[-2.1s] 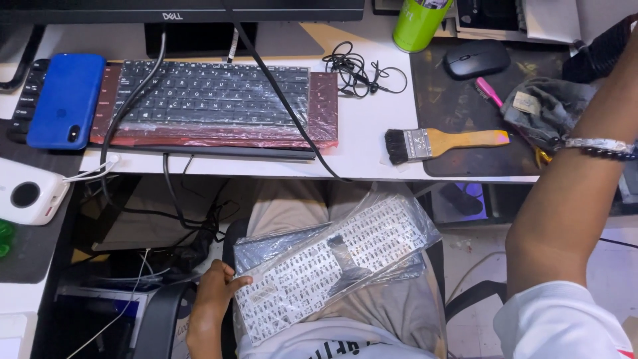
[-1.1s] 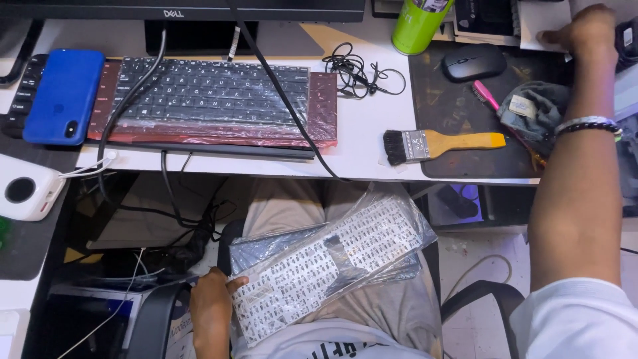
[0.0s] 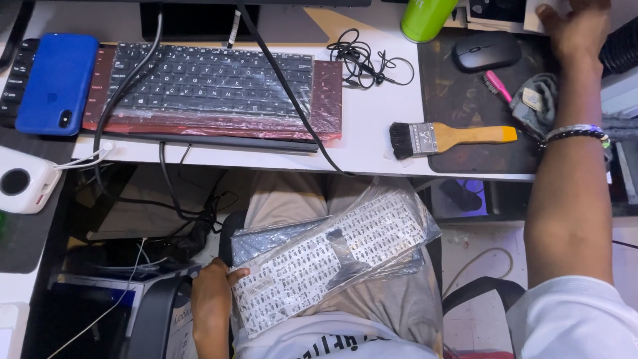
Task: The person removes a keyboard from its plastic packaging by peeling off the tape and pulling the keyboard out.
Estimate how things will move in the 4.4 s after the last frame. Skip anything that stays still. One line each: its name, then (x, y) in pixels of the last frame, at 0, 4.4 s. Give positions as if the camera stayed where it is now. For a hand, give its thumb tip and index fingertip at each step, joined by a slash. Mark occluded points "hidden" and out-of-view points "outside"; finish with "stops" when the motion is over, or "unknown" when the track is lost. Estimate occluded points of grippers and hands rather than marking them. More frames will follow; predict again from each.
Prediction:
silver-backed laptop keyboard in clear plastic bag: (332, 258) (360, 252)
left hand: (247, 267)/(224, 276) (266, 254)/(277, 241)
right hand: (543, 6)/outside outside/(605, 83)

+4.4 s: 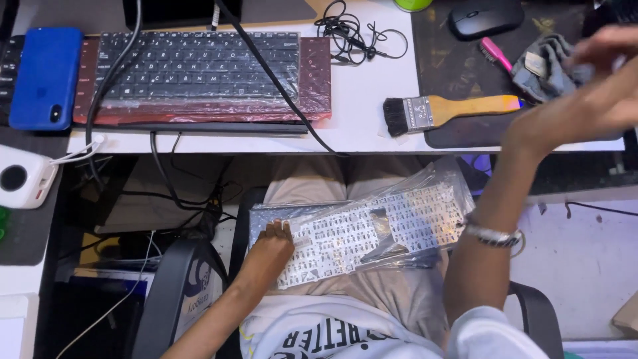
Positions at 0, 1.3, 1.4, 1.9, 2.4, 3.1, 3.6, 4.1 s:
left hand: (274, 240)/(284, 227) (268, 267)/(299, 233) (266, 271)/(298, 234) (269, 270)/(299, 234) (272, 269)/(299, 234) (279, 264)/(303, 232) (270, 271)/(298, 235) (266, 271)/(297, 233)
right hand: outside/(613, 37) (308, 234)/(305, 231) (307, 234)/(302, 231) (299, 242)/(295, 239) (297, 243)/(295, 240) (299, 242)/(300, 241) (295, 246)/(296, 240) (288, 256)/(298, 233)

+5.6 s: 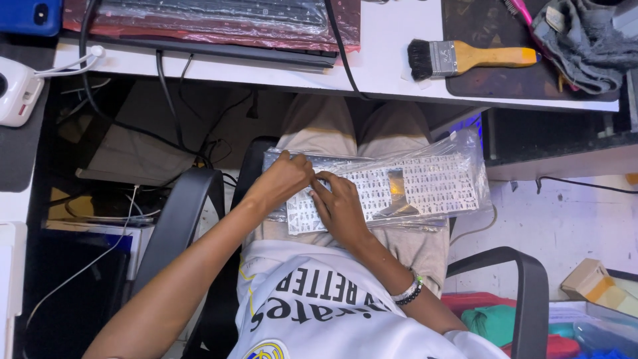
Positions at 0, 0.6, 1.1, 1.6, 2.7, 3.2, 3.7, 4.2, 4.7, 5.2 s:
silver-backed laptop keyboard in clear plastic bag: (382, 194) (384, 193) (382, 192) (376, 190) (392, 202) (393, 200) (389, 201) (384, 198) (387, 198) (375, 220)
left hand: (290, 172)/(297, 176) (281, 191)/(284, 196) (279, 190)/(286, 192) (276, 187)/(285, 201) (304, 187)/(308, 171) (302, 188)/(307, 171) (296, 187)/(304, 172) (286, 188)/(302, 178) (287, 187)/(308, 170) (292, 197)/(312, 172)
right hand: (311, 193)/(309, 179) (308, 197)/(307, 182) (349, 158)/(342, 141) outside unknown

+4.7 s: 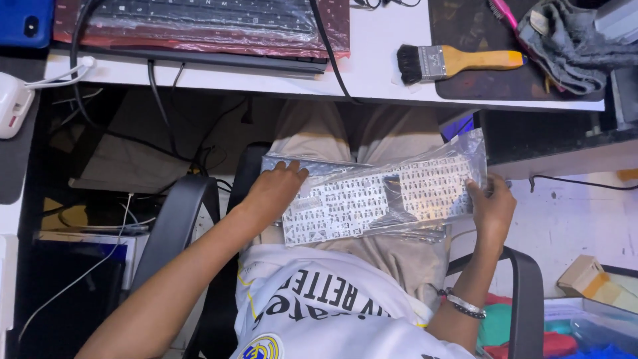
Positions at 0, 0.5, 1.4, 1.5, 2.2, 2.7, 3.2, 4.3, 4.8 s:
silver-backed laptop keyboard in clear plastic bag: (379, 199) (368, 221) (368, 213) (368, 213) (367, 214) (368, 217) (368, 219) (372, 223) (366, 217)
left hand: (281, 191)/(301, 174) (285, 200)/(304, 175) (342, 189)/(359, 184) (342, 187)/(358, 184) (335, 188)/(339, 188) (338, 195)/(343, 201) (333, 197)/(336, 202) (351, 201)/(374, 196) (344, 200)/(370, 193)
right hand: (469, 182)/(481, 178) (467, 218)/(494, 195) (372, 193)/(376, 191) (370, 190)/(374, 190) (367, 191)/(366, 192) (380, 198)/(368, 204) (386, 202)/(375, 209) (420, 193)/(407, 196) (568, 5)/outside

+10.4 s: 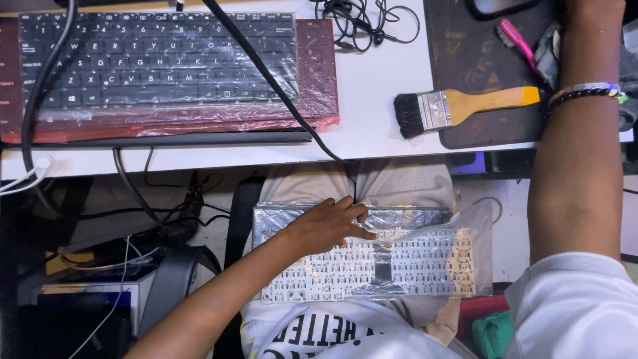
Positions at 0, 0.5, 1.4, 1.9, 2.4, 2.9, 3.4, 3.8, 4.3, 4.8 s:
left hand: (344, 245)/(370, 237) (344, 245)/(370, 237) (344, 245)/(369, 238) (343, 247)/(369, 237) (340, 245)/(370, 240) (345, 250)/(367, 232) (348, 235)/(351, 238) (351, 233)/(349, 250) (354, 237)/(353, 246) (339, 242)/(349, 243)

